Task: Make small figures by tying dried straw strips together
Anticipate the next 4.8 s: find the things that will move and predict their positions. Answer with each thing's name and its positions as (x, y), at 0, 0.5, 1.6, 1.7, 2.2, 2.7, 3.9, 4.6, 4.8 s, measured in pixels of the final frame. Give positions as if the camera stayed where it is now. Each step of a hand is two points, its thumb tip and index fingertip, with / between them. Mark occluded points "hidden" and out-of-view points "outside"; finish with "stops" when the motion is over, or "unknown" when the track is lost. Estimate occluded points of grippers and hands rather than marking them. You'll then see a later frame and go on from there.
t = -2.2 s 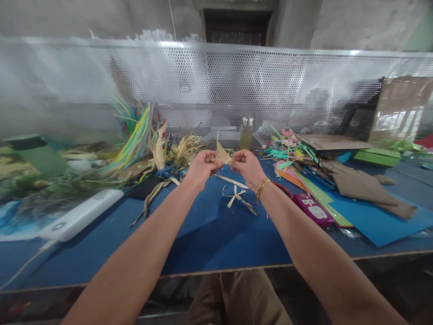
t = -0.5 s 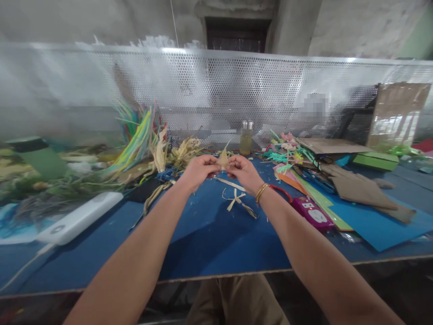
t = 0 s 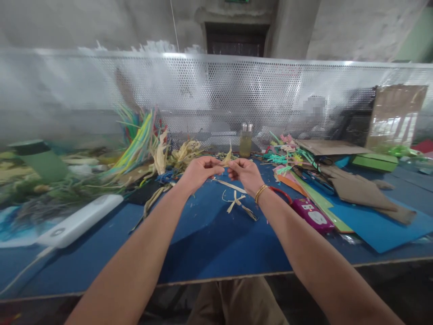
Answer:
dried corn husk piece: (228, 158) (226, 164) (222, 166) (222, 165) (229, 164) (225, 168) (224, 171) (226, 165) (227, 170)
left hand: (225, 170)/(222, 167) (225, 172)/(220, 171) (221, 174)/(218, 174) (219, 174)/(217, 174) (205, 164)/(205, 165) (216, 164)/(213, 167) (229, 179)/(224, 179) (228, 172)/(225, 181) (224, 172)/(218, 172)
right hand: (227, 162)/(230, 168) (223, 170)/(228, 170) (220, 175)/(226, 174) (220, 175)/(226, 174) (228, 172)/(234, 171) (224, 176)/(231, 175) (228, 168)/(231, 167) (225, 170)/(229, 171) (227, 171)/(231, 171)

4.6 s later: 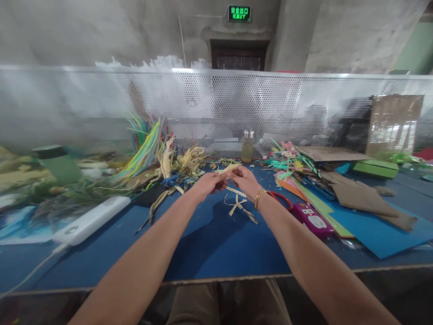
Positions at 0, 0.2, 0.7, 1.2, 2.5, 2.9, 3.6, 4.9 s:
left hand: (230, 176)/(227, 184) (226, 176)/(221, 176) (222, 171)/(227, 172) (225, 173)/(220, 174) (227, 176)/(224, 172) (229, 175)/(226, 173) (228, 175)/(226, 172) (228, 179)/(224, 173)

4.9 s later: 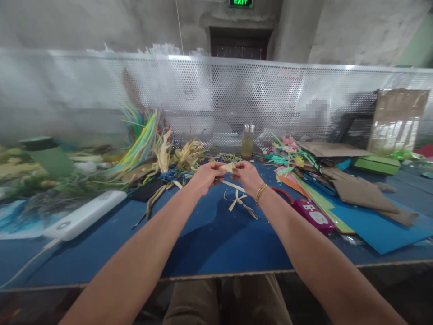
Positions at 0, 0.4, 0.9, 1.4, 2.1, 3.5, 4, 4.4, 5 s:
right hand: (229, 170)/(237, 167) (226, 172)/(231, 167) (228, 169)/(229, 170) (229, 168)/(233, 169) (229, 173)/(236, 171) (225, 175)/(229, 174) (225, 177)/(229, 176) (228, 169)/(234, 168) (231, 165)/(235, 167)

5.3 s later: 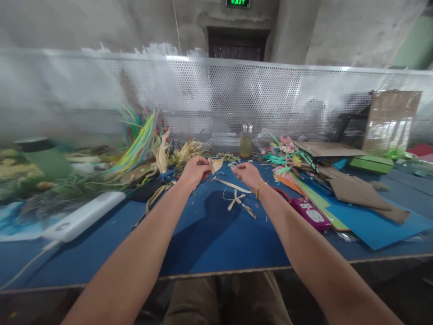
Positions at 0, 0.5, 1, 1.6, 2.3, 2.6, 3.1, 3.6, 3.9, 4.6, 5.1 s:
dried corn husk piece: (216, 164) (212, 162) (207, 160) (204, 155) (213, 155) (214, 155) (214, 154) (214, 154) (215, 157) (216, 159) (217, 160)
yellow and red handled scissors: (279, 192) (262, 190) (261, 176) (236, 177) stops
left hand: (214, 168)/(210, 164) (206, 165)/(208, 156) (203, 162)/(196, 150) (203, 156)/(200, 156) (213, 158)/(210, 158) (213, 159)/(211, 158) (213, 158)/(211, 158) (212, 158)/(211, 157) (214, 159)/(212, 158) stops
right hand: (233, 170)/(236, 170) (267, 193)/(265, 189) (263, 178)/(266, 172) (239, 183)/(234, 172) (233, 186)/(230, 176) stops

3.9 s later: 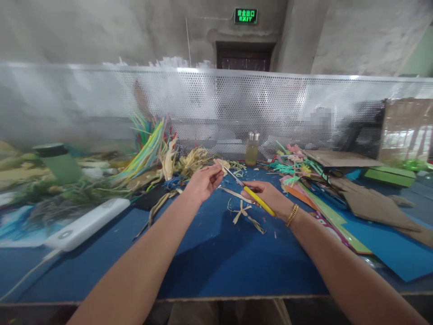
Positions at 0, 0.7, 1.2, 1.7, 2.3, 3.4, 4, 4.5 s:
dried corn husk piece: (222, 165) (223, 168) (223, 169) (223, 169) (225, 175) (232, 186) (236, 184) (232, 184)
yellow and red handled scissors: (246, 188) (246, 188) (245, 189) (244, 188) (266, 192) (280, 199) stops
left hand: (221, 168)/(219, 166) (220, 170)/(219, 167) (222, 171)/(221, 168) (223, 172)/(222, 171) (227, 177)/(225, 175) (230, 189)/(228, 190) (236, 188)/(237, 186) (235, 189)/(233, 188)
right hand: (240, 195)/(238, 186) (239, 193)/(237, 187) (239, 194)/(238, 187) (239, 195)/(236, 190) (269, 193)/(270, 190) (235, 182)/(237, 187) (239, 181)/(241, 185) (235, 187)/(236, 185)

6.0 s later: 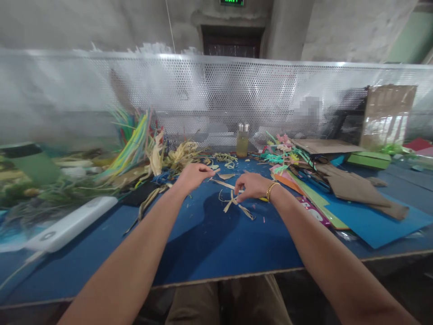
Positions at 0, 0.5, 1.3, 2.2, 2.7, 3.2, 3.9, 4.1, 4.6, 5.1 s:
dried corn husk piece: (215, 171) (216, 167) (223, 173) (215, 167) (215, 168) (214, 170) (225, 168) (223, 166) (229, 172) (223, 169)
yellow and red handled scissors: (264, 198) (264, 198) (264, 198) (243, 165) (242, 179) (241, 181) (229, 167) (229, 164) (233, 168) (241, 163)
left hand: (216, 175)/(213, 176) (220, 170)/(217, 172) (226, 176)/(222, 178) (217, 168)/(215, 168) (217, 168)/(214, 169) (219, 170)/(217, 171) (226, 163)/(223, 166) (225, 163)/(221, 164) (230, 173)/(228, 170) (223, 173)/(221, 174)
right hand: (237, 201)/(237, 196) (243, 171)/(239, 167) (245, 173)/(246, 170) (243, 176)/(237, 165) (239, 186)/(239, 188) (239, 186)/(242, 191) (222, 175)/(229, 163) (222, 170)/(230, 161) (228, 174)/(235, 163) (234, 170)/(238, 164)

